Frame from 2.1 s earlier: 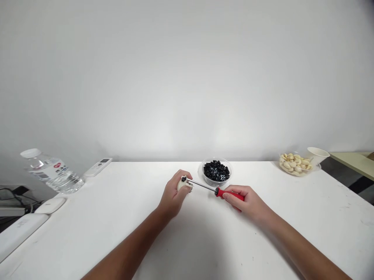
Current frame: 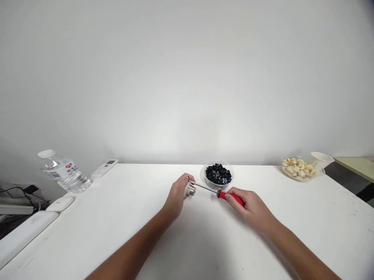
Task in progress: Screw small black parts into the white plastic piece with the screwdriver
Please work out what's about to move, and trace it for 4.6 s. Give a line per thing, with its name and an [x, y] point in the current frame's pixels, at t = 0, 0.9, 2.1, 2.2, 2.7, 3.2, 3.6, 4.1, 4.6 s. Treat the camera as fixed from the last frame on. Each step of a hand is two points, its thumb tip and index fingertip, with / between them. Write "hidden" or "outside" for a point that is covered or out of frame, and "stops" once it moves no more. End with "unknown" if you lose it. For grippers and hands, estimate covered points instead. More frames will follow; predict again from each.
red-handled screwdriver: [224, 195] [223, 193] [230, 210] stops
white plastic piece with small motor: [189, 189] [189, 188] [216, 204] [218, 206] [224, 199] [218, 206] [216, 210] [215, 215] [216, 217]
left hand: [188, 176]/[193, 185] [189, 176]/[194, 183] [212, 195]/[215, 196] [214, 196]/[218, 199] [213, 199]/[215, 194] [218, 210]/[219, 198] [209, 206]/[221, 203] [209, 212]/[221, 205] [209, 214]/[222, 207]
right hand: [226, 196]/[223, 202] [224, 198]/[223, 196] [213, 216]/[212, 192] [216, 215]/[213, 197] [225, 211]/[226, 187] [219, 220]/[221, 198] [226, 202]/[227, 203] [226, 211]/[229, 209] [225, 213]/[229, 210]

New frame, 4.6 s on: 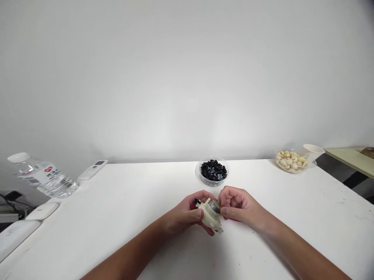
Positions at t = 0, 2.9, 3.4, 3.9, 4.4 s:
white plastic piece with small motor: [211, 215] [367, 167] [205, 197] [196, 183] [197, 184]
right hand: [221, 211]/[224, 208] [363, 168]/[367, 164] [207, 199]/[204, 181] [215, 171]/[212, 170] [214, 172]/[215, 170]

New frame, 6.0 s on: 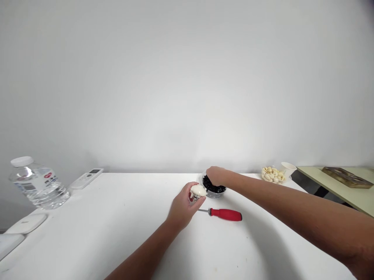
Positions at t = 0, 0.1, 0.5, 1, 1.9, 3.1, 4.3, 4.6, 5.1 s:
white plastic piece with small motor: [198, 191] [198, 191] [198, 192] [199, 191] [198, 184] stops
left hand: [203, 197]/[200, 188] [203, 197]/[200, 188] [203, 196]/[199, 188] [203, 197]/[199, 188] [201, 190]/[198, 190] [200, 189]/[197, 187] stops
right hand: [208, 185]/[212, 182] [209, 186]/[213, 183] [218, 189]/[216, 186] [217, 190]/[216, 187] [221, 175]/[219, 175] [226, 192]/[220, 192] [219, 185]/[224, 187] [218, 185]/[225, 188] [220, 181]/[224, 184]

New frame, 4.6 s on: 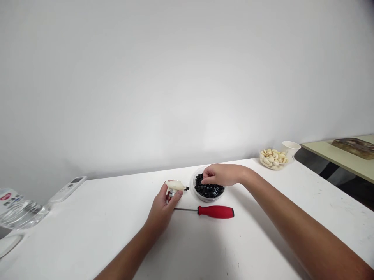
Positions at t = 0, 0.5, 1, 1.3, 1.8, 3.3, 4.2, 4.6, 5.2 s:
white plastic piece with small motor: [175, 187] [173, 187] [180, 183] [184, 181] stops
right hand: [204, 182]/[212, 183] [205, 178]/[211, 180] [194, 200]/[200, 209] [194, 204]/[197, 214] [194, 202]/[198, 214] [197, 200]/[202, 210] stops

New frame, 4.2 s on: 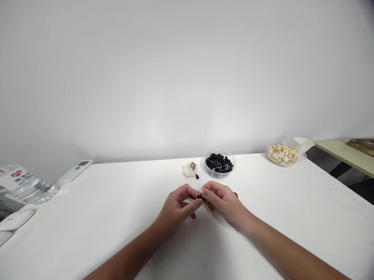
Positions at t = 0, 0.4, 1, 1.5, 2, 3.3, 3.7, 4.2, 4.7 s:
left hand: [202, 201]/[198, 201] [203, 202]/[200, 200] [200, 197]/[204, 199] [203, 204]/[200, 206] [204, 206]/[200, 210] [199, 197]/[202, 198] [198, 195]/[201, 197] [198, 195]/[201, 195] [199, 194]/[198, 194]
right hand: [203, 190]/[205, 200] [204, 190]/[207, 200] [205, 189]/[207, 200] [203, 194]/[204, 202] [201, 198]/[204, 206] [202, 197]/[204, 198] [205, 196]/[204, 198] stops

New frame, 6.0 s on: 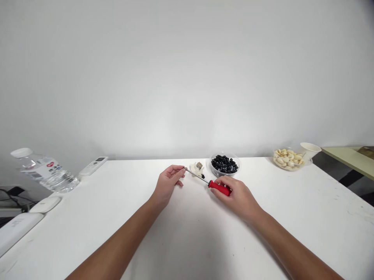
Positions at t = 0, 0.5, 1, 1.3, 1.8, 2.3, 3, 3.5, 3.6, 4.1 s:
right hand: [215, 189]/[216, 190] [215, 190]/[217, 191] [215, 190]/[218, 191] [215, 189]/[218, 190] [216, 189]/[217, 189] [216, 189]/[217, 190] [223, 196]/[216, 185] [222, 185]/[216, 174] [221, 185]/[220, 177] [221, 188]/[221, 181]

